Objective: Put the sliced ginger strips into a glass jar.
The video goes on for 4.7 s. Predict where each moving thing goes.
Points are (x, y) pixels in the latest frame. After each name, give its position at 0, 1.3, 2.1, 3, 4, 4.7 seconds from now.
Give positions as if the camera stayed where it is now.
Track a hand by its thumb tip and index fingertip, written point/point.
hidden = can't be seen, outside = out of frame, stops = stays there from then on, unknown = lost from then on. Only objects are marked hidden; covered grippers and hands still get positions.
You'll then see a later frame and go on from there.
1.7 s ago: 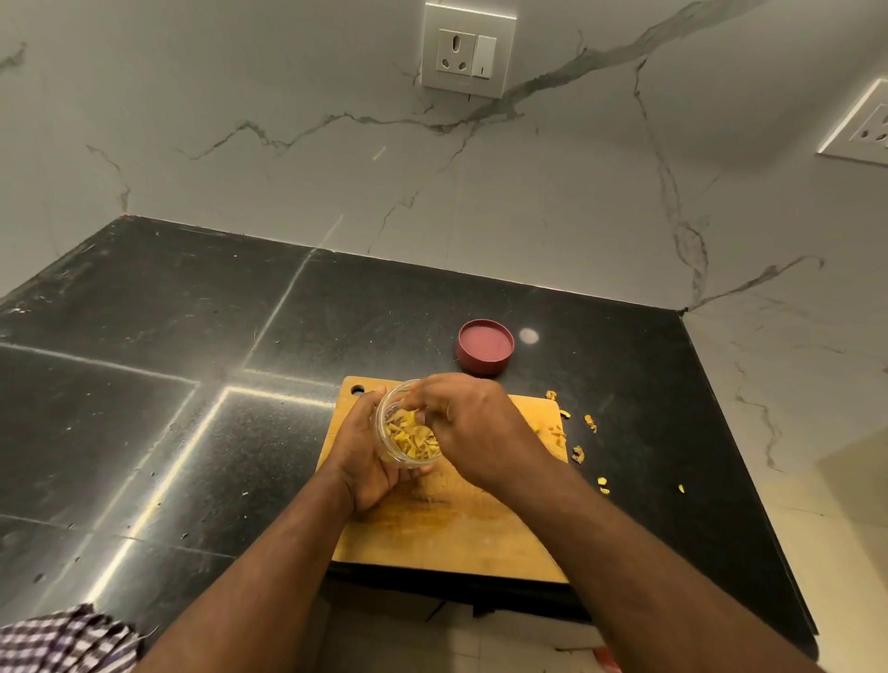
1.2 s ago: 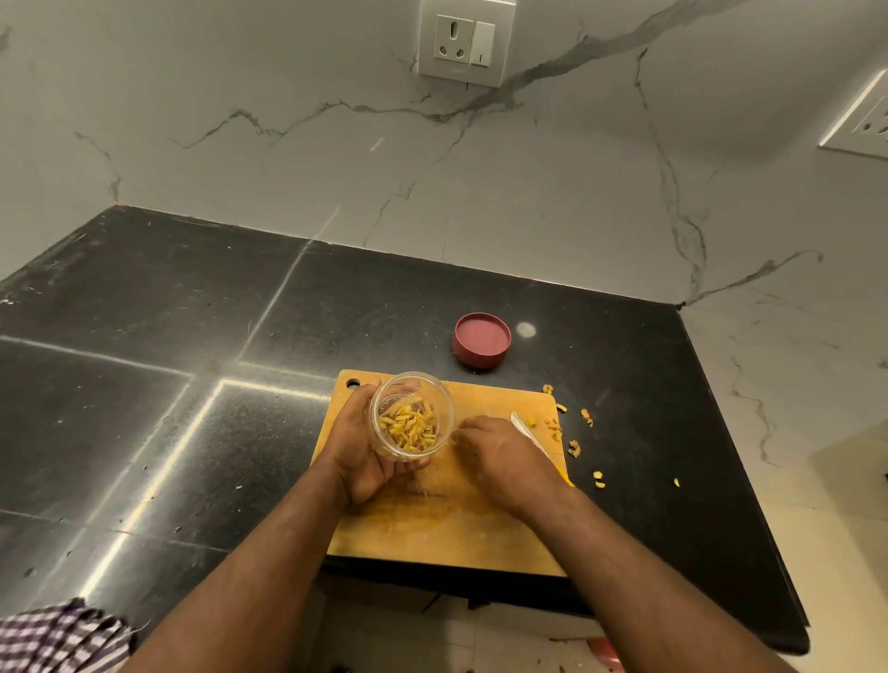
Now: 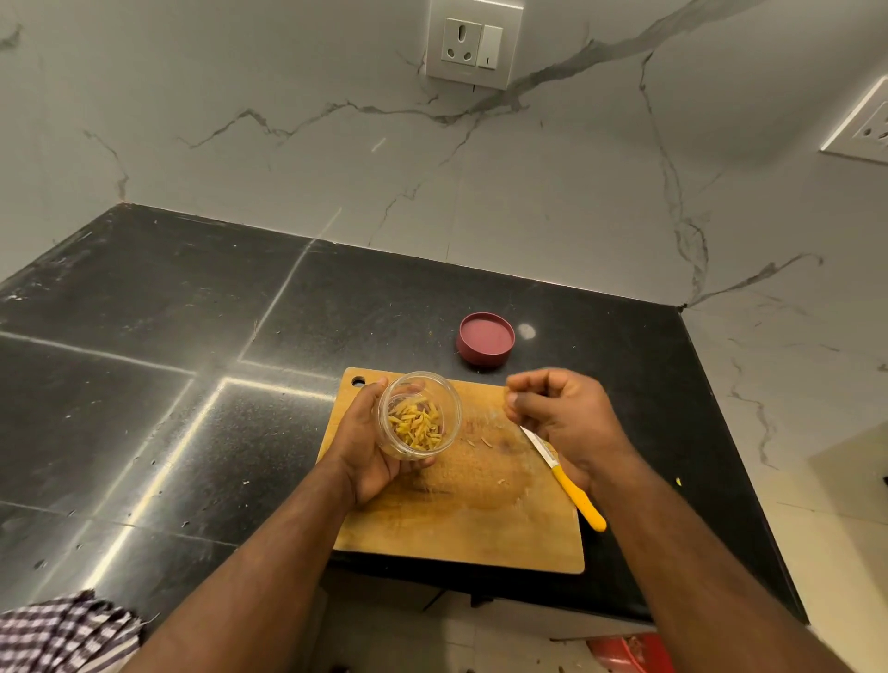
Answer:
clear glass jar: (418, 416) (419, 418) (414, 398) (403, 383) (443, 375) (446, 384)
maroon jar lid: (486, 339) (486, 339) (486, 339) (460, 323) (506, 351) (490, 358)
pinch of ginger strips: (479, 438) (503, 413) (424, 365) hidden hidden hidden
left hand: (383, 383)/(425, 395) (377, 381)/(423, 393) (380, 358)/(426, 375) (365, 344)/(409, 364) (431, 323)/(456, 356) (431, 333)/(456, 364)
right hand: (509, 398)/(503, 384) (496, 419)/(489, 414) (421, 359)/(407, 335) (460, 358)/(460, 284) (505, 375)/(505, 285) (523, 326)/(535, 349)

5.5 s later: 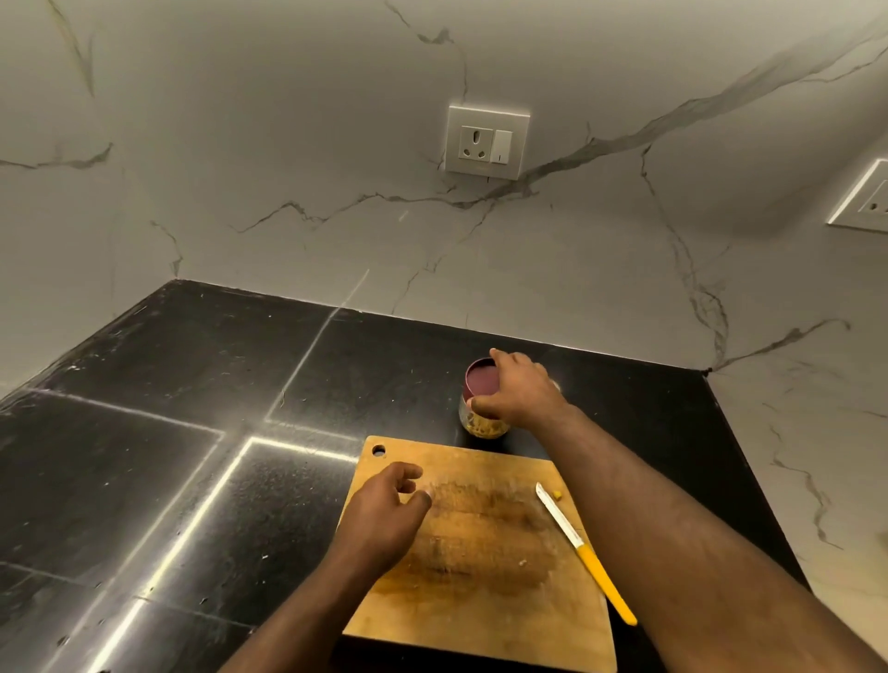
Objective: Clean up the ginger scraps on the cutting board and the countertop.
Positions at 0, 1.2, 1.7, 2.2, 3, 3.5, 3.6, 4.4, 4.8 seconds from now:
wooden cutting board: (475, 548) (480, 547) (458, 584) (494, 652) outside outside outside outside outside
yellow-handled knife: (583, 550) (580, 547) (596, 557) (637, 620) outside outside outside outside outside
left hand: (429, 481)/(419, 462) (411, 497)/(378, 473) (329, 520)/(333, 540) (323, 625)/(340, 643) outside outside outside outside outside
right hand: (470, 405)/(496, 350) (601, 577)/(592, 554) (612, 591)/(608, 564) outside/(667, 620) outside outside outside outside outside

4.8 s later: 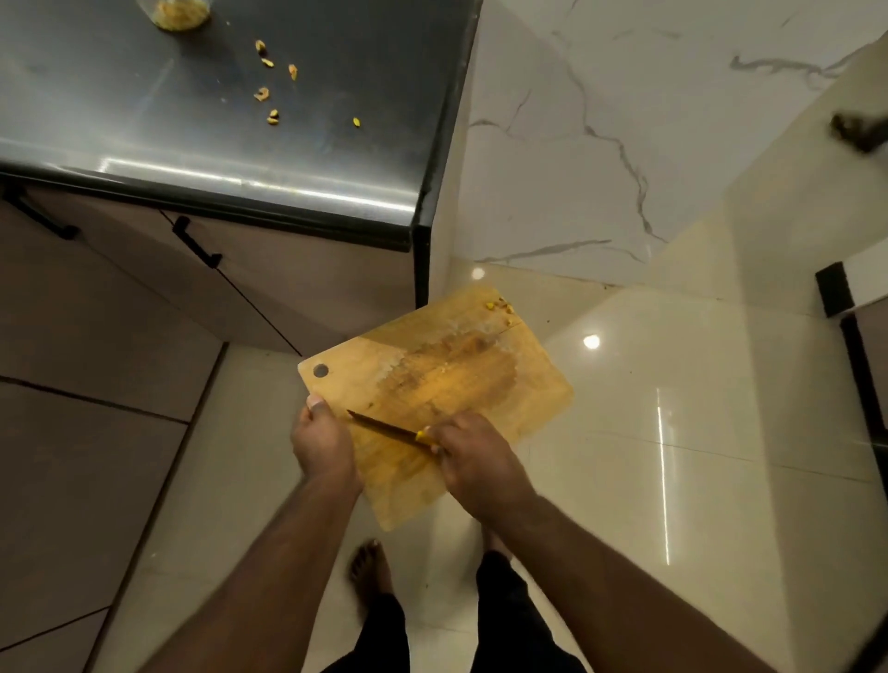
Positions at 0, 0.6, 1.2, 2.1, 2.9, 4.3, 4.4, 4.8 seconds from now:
wooden cutting board: (433, 395) (466, 387) (462, 388) (459, 406) (440, 413) (204, 292) (184, 280) (88, 203)
yellow-handled knife: (416, 437) (511, 370) (473, 399) (524, 350) (510, 377) (192, 265) (163, 250) (52, 155)
left hand: (310, 401)/(337, 402) (374, 392)/(399, 401) (385, 386)/(401, 394) (376, 397)/(400, 405) (357, 404)/(381, 414) outside outside outside
right hand: (441, 449)/(427, 437) (533, 371)/(523, 362) (495, 401)/(482, 396) (541, 355)/(530, 351) (531, 377)/(523, 371) (185, 281)/(177, 251) (159, 264)/(150, 236) (46, 157)/(41, 143)

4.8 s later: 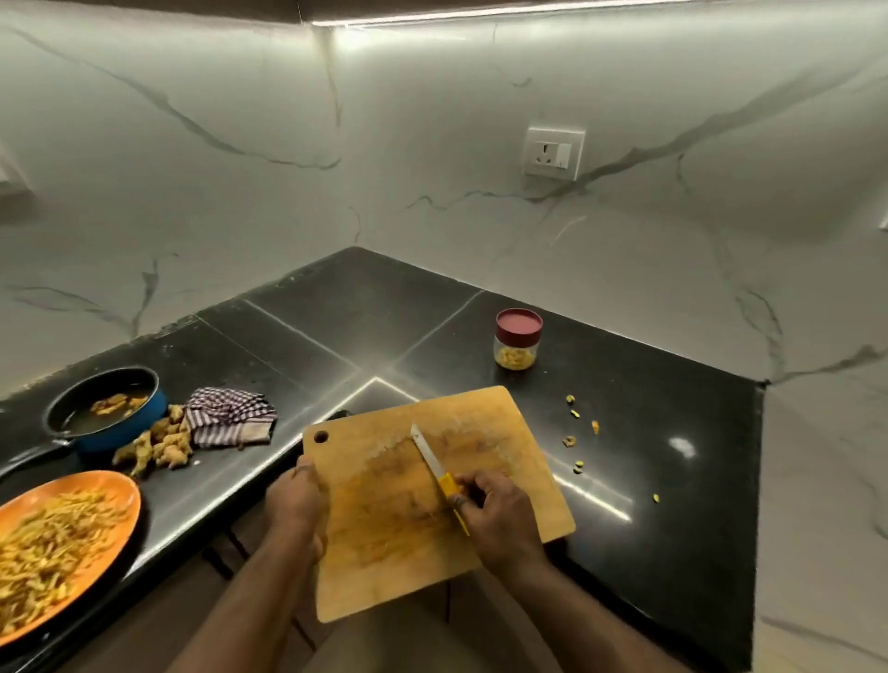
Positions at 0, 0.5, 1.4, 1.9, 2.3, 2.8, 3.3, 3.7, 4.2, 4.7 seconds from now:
wooden cutting board: (427, 497) (408, 422) (398, 398) stops
yellow-handled knife: (444, 480) (407, 404) (409, 394) stops
chunky ginger scraps: (577, 433) (577, 433) (577, 433) (577, 433) (577, 433) (577, 433) (577, 433) (559, 463) (554, 495) (534, 507)
left hand: (310, 459)/(330, 470) (318, 364)/(328, 376) (399, 359)/(404, 350) (532, 388)/(540, 383) (593, 379)/(597, 380) (527, 384)/(536, 382) (501, 392)/(518, 397) (494, 418)/(515, 430) (495, 555)/(521, 584) (514, 535)/(541, 577)
right hand: (451, 493)/(451, 481) (406, 404)/(410, 397) (422, 386)/(426, 381) (531, 418)/(524, 416) (677, 446)/(679, 439) (603, 375)/(594, 368) (603, 430)/(594, 415) (585, 409)/(571, 399) (568, 441)/(548, 429) (562, 457)/(553, 437)

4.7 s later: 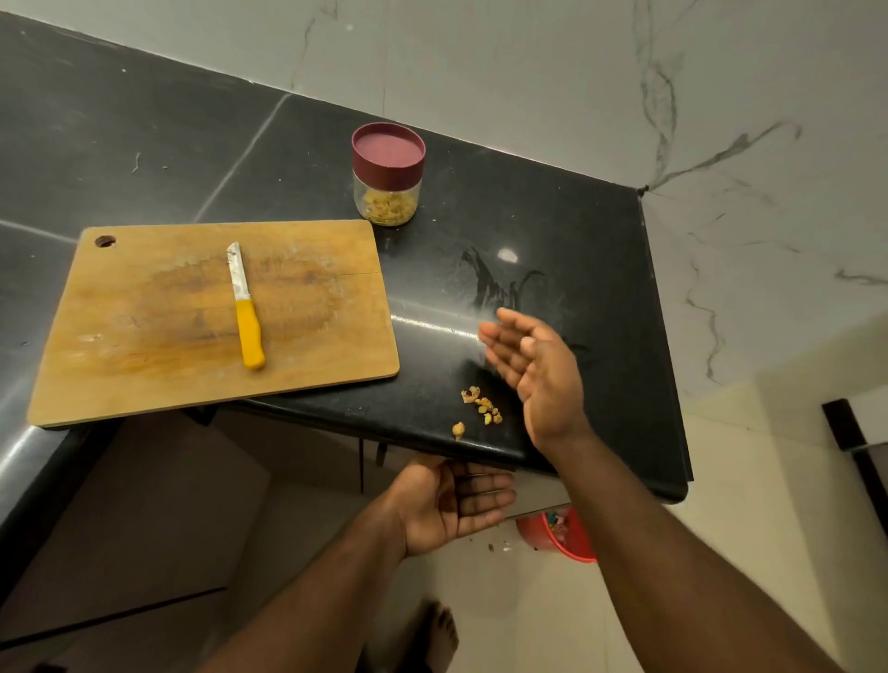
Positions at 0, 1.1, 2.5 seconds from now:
chunky ginger scraps: (480, 408) (439, 488) (641, 529)
left hand: (458, 443)/(499, 475) (436, 439)/(475, 466) (646, 510)/(650, 515)
right hand: (516, 346)/(491, 318) (469, 313)/(449, 297) (661, 536)/(660, 517)

